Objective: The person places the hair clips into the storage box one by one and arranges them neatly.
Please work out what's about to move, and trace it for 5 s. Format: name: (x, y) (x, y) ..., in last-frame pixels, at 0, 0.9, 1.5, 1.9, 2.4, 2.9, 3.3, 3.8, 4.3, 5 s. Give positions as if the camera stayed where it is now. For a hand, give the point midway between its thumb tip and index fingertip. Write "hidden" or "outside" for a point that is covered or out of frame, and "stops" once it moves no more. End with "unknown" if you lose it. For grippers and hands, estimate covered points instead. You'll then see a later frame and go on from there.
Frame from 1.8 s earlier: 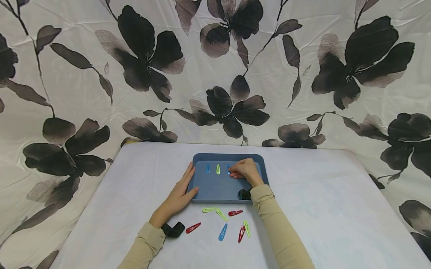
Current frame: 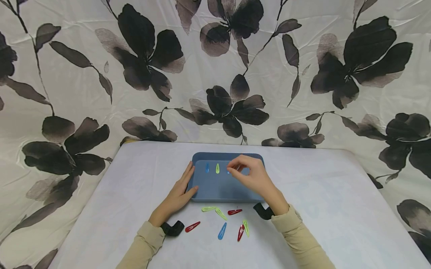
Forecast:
blue hair clip: (222, 232) (222, 232) (222, 233) (223, 234) (224, 234) (220, 229) (220, 228) (214, 225) (211, 213) (223, 177)
right hand: (221, 169) (221, 218) (218, 228) (215, 236) (217, 234) (220, 232) (221, 230) (217, 227) (210, 214) (219, 180)

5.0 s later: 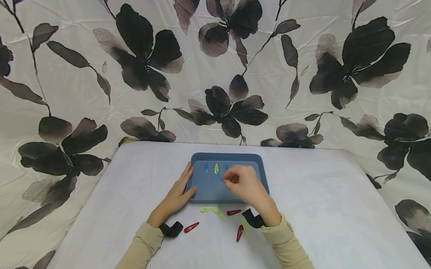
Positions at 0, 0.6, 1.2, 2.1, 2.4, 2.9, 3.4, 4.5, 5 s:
blue hair clip: (222, 178) (234, 155) (238, 152) (237, 166) (236, 168) stops
right hand: (218, 180) (230, 157) (233, 154) (232, 165) (232, 167) (231, 168) (232, 169) (232, 167) (233, 162)

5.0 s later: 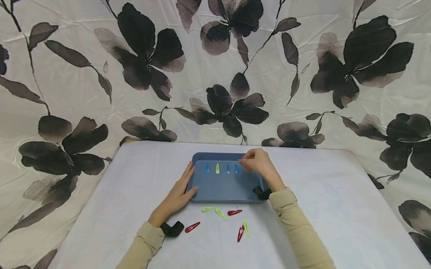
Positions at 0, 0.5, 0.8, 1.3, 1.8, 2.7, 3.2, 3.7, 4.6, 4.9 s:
lime green hair clip: (246, 228) (246, 228) (246, 228) (246, 228) (249, 232) (257, 232) (253, 219) (243, 199) (256, 159) (254, 158)
right hand: (234, 161) (229, 174) (232, 197) (239, 225) (241, 228) (250, 231) (245, 216) (238, 199) (250, 157) (247, 156)

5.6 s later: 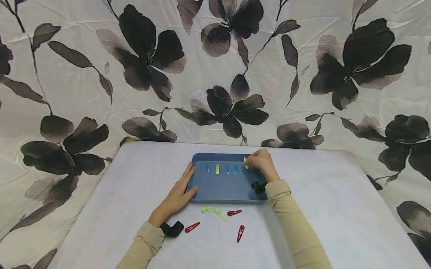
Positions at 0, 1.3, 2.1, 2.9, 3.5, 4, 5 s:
right hand: (240, 162) (240, 169) (237, 166) (233, 211) (236, 234) (234, 235) (230, 233)

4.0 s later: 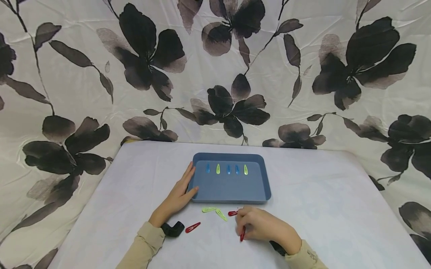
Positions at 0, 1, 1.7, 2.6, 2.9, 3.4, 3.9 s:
red hair clip: (242, 234) (237, 233) (217, 218) (204, 175) (208, 174) (207, 180) (207, 187)
right hand: (235, 235) (230, 233) (211, 218) (198, 176) (202, 173) (202, 177) (201, 183)

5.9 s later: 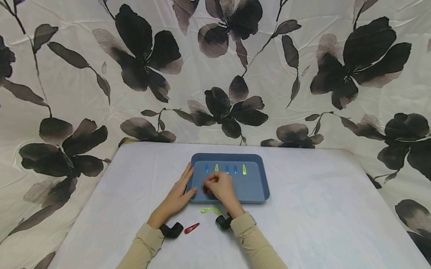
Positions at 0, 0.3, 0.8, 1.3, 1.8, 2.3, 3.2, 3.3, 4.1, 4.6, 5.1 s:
red hair clip: (191, 228) (191, 228) (191, 228) (190, 229) (191, 231) (192, 236) (191, 233) (190, 228) (199, 193) (206, 175) (215, 166)
right hand: (198, 181) (194, 181) (186, 204) (184, 227) (187, 229) (188, 232) (186, 228) (185, 225) (195, 192) (201, 175) (209, 166)

